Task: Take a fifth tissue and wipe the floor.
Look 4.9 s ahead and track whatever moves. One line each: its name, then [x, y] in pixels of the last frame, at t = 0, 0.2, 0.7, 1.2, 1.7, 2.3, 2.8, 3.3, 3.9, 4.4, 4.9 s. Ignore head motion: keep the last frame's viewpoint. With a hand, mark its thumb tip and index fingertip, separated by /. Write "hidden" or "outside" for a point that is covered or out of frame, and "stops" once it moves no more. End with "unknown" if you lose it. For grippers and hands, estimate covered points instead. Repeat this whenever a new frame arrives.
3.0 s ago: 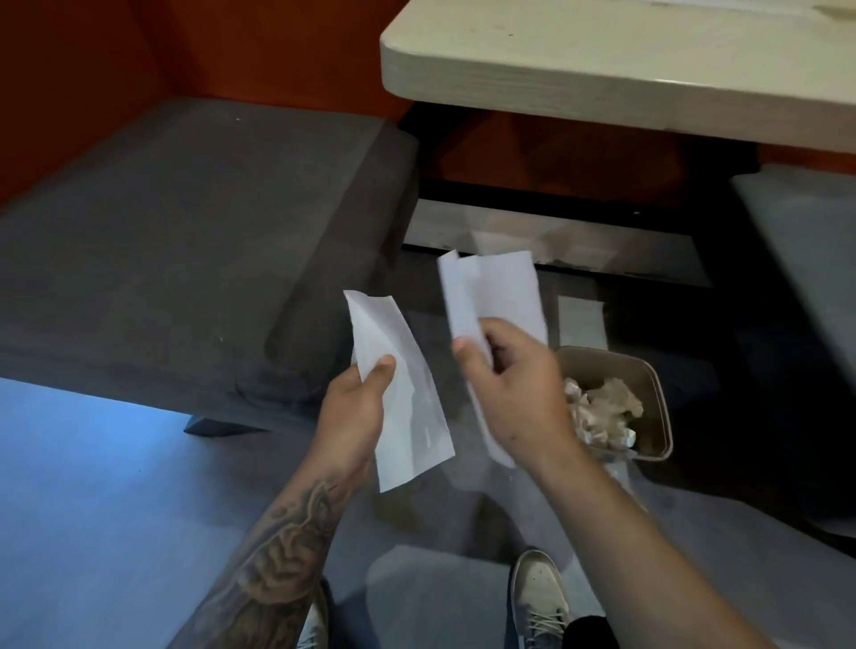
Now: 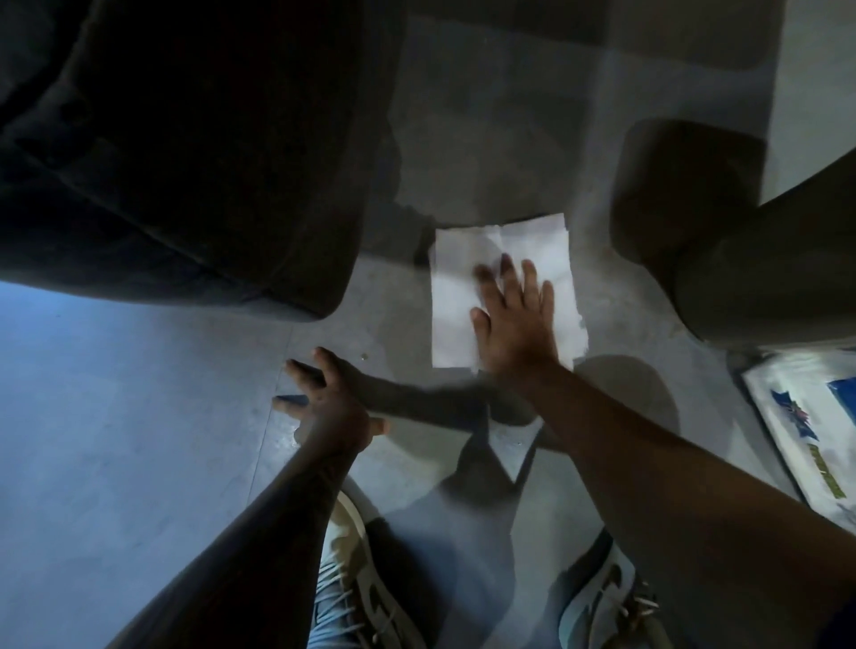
white paper tissues: [503, 284] [442, 275] [487, 309] [401, 352] [600, 244] [528, 317] [490, 315] [594, 364] [638, 372] [615, 343] [399, 340]
left hand: [385, 422]/[318, 349] [371, 423]/[310, 350] [386, 424]/[284, 380] [383, 424]/[286, 380] [385, 427]/[285, 380] [387, 426]/[284, 382] [389, 428]/[284, 385] [395, 428]/[284, 384] [395, 430]/[287, 383] [390, 430]/[282, 383] [380, 440]/[282, 382]
right hand: [476, 310]/[485, 266] [410, 305]/[415, 258] [462, 340]/[457, 303] [387, 395]/[369, 358] [550, 252]/[571, 233] [505, 364]/[502, 321] [479, 360]/[460, 334] [624, 369]/[625, 342] [637, 400]/[652, 363] [610, 387]/[619, 342] [402, 410]/[392, 349]

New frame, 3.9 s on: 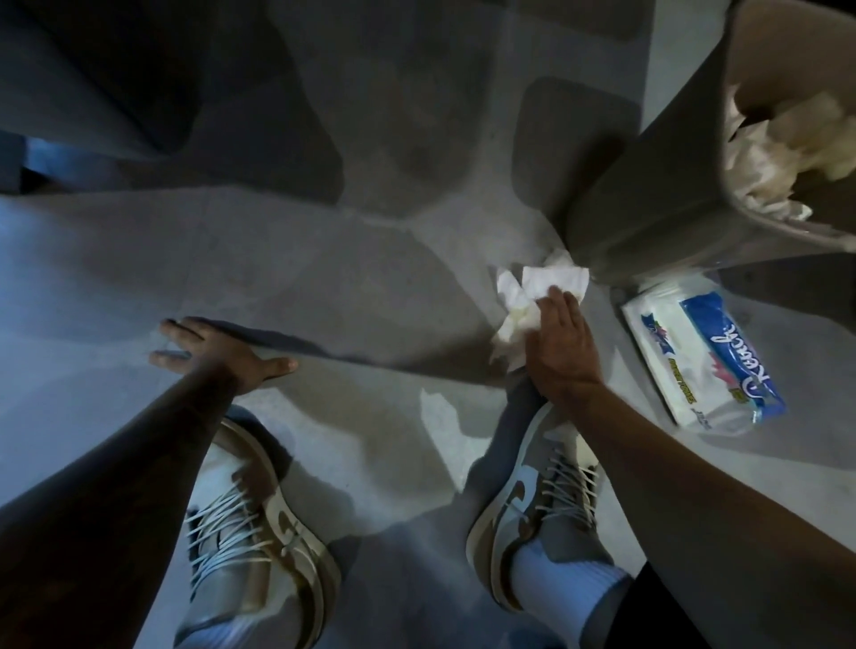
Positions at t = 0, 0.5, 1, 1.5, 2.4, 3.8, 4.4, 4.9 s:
white paper tissues: [535, 305] [514, 279] [306, 276] [397, 232] [418, 377] [282, 245] [374, 184] [519, 268]
left hand: [302, 366]/[183, 321] [298, 367]/[178, 323] [287, 377]/[177, 320] [268, 395]/[180, 320] stops
right hand: [533, 330]/[547, 298] [509, 317]/[519, 280] [311, 347]/[299, 286] [375, 264]/[389, 225] [417, 402]/[422, 356] [276, 308]/[264, 244] [361, 222]/[363, 192] [499, 296]/[521, 264]

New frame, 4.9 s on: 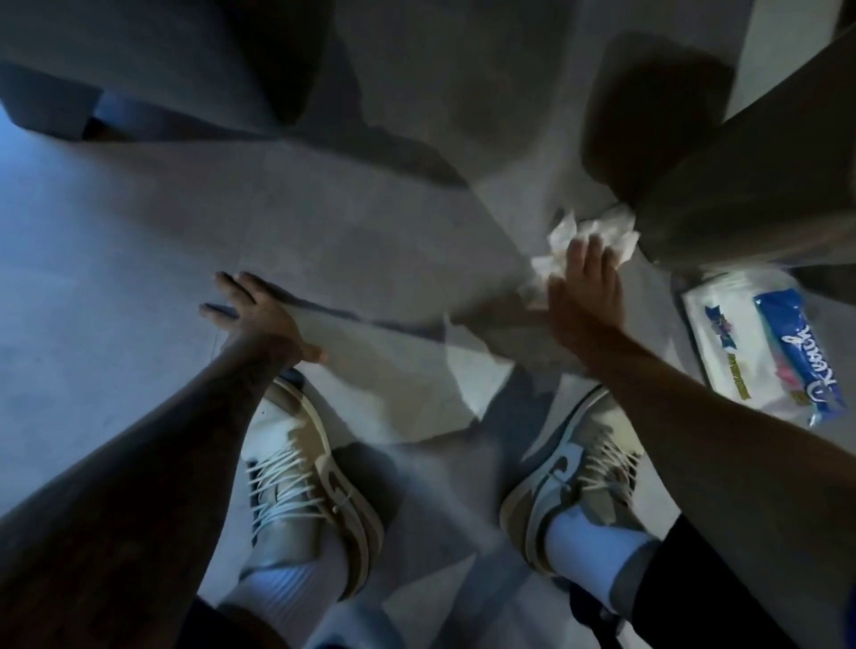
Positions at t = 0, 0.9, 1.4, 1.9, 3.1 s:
white paper tissues: [582, 248] [421, 357] [477, 173] [522, 194] outside
left hand: [327, 358]/[239, 275] [330, 364]/[239, 272] [328, 361]/[236, 271] [327, 359]/[232, 273] outside
right hand: [558, 276]/[584, 243] [440, 386]/[432, 352] [462, 210]/[472, 171] [530, 241]/[527, 207] outside

